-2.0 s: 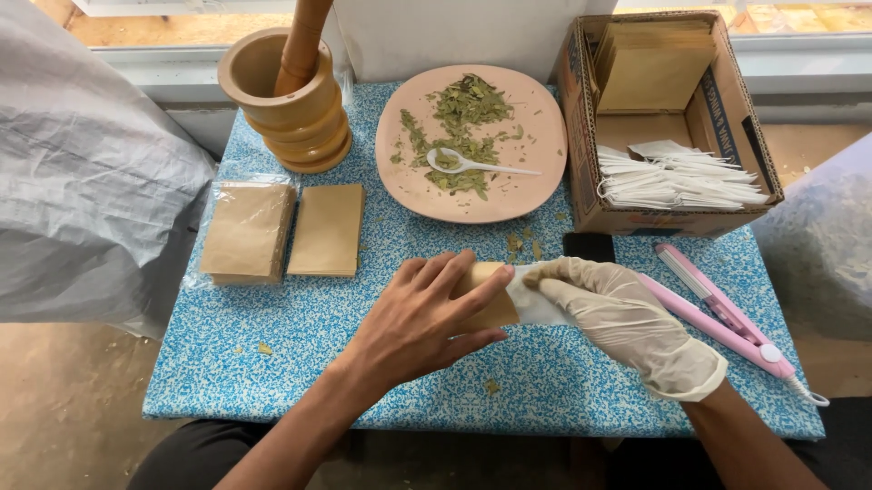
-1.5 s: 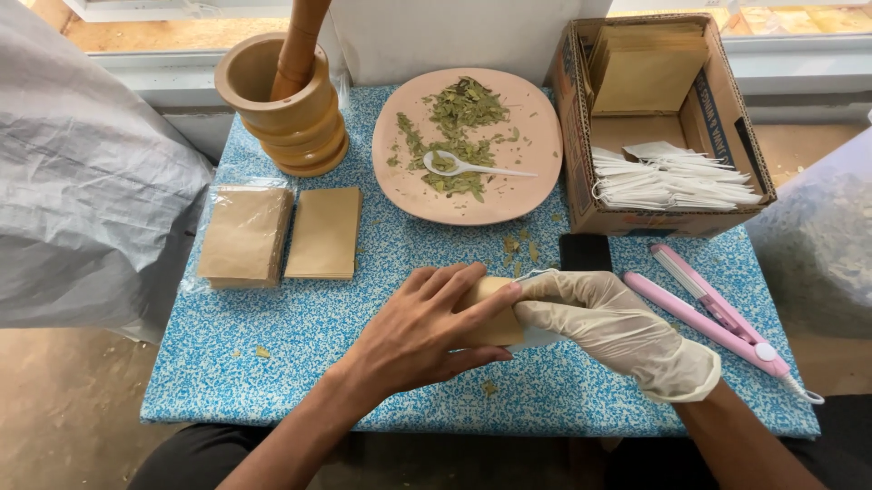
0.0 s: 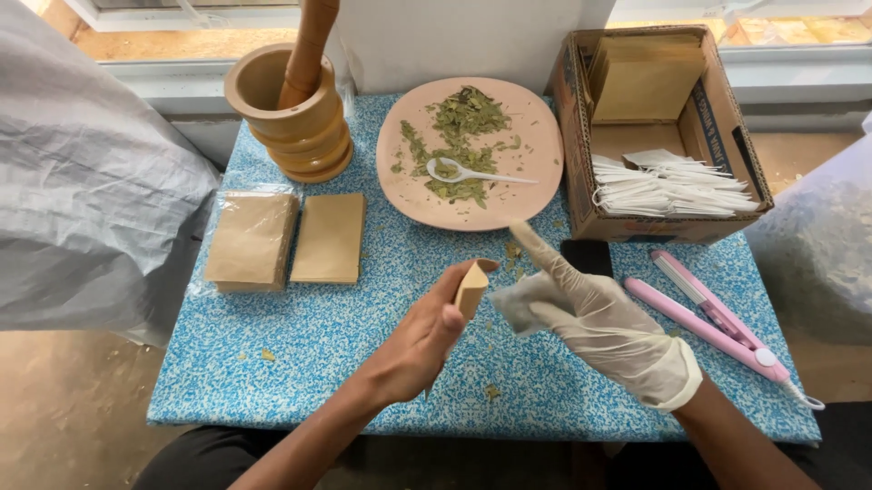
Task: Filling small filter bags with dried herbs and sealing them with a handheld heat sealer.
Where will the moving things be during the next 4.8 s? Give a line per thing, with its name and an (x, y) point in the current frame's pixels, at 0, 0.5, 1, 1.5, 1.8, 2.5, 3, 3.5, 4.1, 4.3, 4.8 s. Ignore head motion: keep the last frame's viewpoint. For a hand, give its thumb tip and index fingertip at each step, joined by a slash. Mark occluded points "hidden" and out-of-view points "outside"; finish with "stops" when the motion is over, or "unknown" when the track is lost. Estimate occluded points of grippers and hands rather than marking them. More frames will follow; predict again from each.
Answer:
brown kraft paper pouch: (465, 299) (476, 367) (483, 343) (479, 340) (488, 342) (526, 283) (496, 257) (501, 274) (488, 280) stops
white herb-filled filter bag: (526, 302) (501, 298) (489, 289) (485, 286) (480, 297) (416, 248) (471, 269) (478, 271) stops
left hand: (455, 307)/(493, 268) (495, 310)/(505, 303) (483, 292)/(486, 289) (468, 283)/(469, 274) (482, 307)/(491, 294) (464, 278)/(450, 260) (512, 284)/(496, 273) (499, 295)/(500, 284) (494, 299)/(497, 285) stops
right hand: (524, 310)/(518, 224) (499, 299)/(476, 225) (487, 328)/(479, 321) (499, 332)/(493, 315) (505, 333)/(481, 318) (533, 285)/(535, 254) (500, 310)/(487, 275) (515, 292)/(509, 262) (505, 310)/(492, 274) stops

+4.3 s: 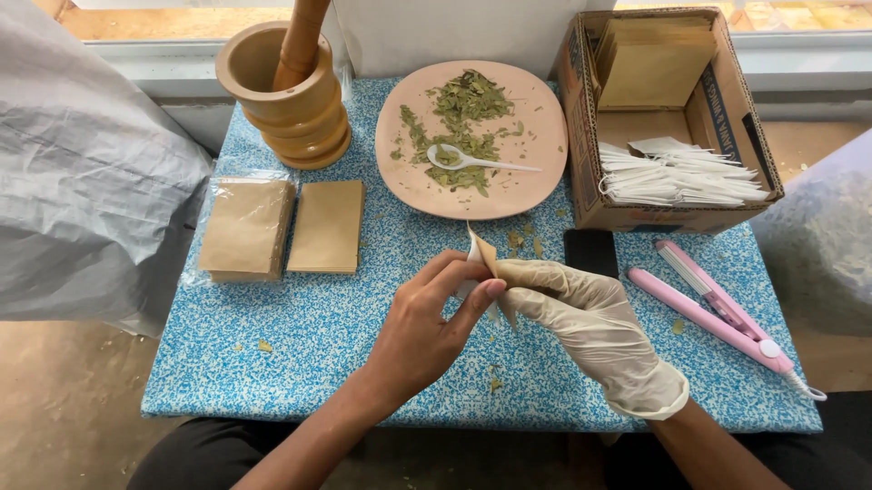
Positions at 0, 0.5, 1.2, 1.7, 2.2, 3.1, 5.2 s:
brown kraft paper pouch: (490, 268) (492, 269) (486, 268) (495, 256) (491, 258) (497, 297) (493, 315)
white herb-filled filter bag: (476, 268) (477, 266) (479, 267) (484, 267) (474, 259) (489, 246) (468, 263)
left hand: (498, 289)/(499, 275) (496, 289)/(499, 274) (499, 295)/(496, 294) (504, 290)/(500, 290) (498, 287)/(488, 291) (495, 346)/(479, 252) (466, 354)/(458, 264)
right hand: (506, 299)/(493, 262) (510, 296)/(494, 262) (501, 306)/(503, 272) (510, 301)/(512, 276) (500, 296)/(501, 273) (518, 346)/(494, 294) (517, 392)/(497, 293)

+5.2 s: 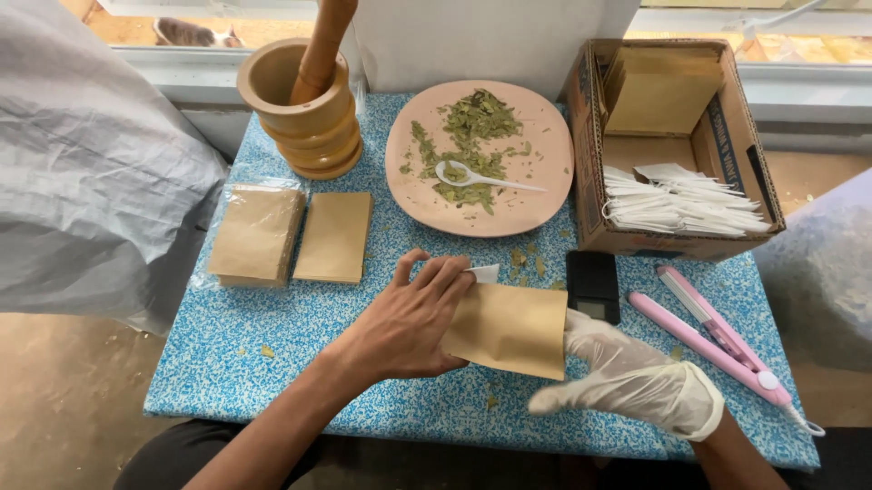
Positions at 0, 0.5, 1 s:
brown kraft paper pouch: (504, 328) (515, 324) (519, 317)
left hand: (475, 366)/(471, 277) (469, 355)/(477, 274) (473, 347)/(478, 266)
right hand: (526, 406)/(509, 307) (530, 346)/(514, 324) (545, 315)/(525, 312)

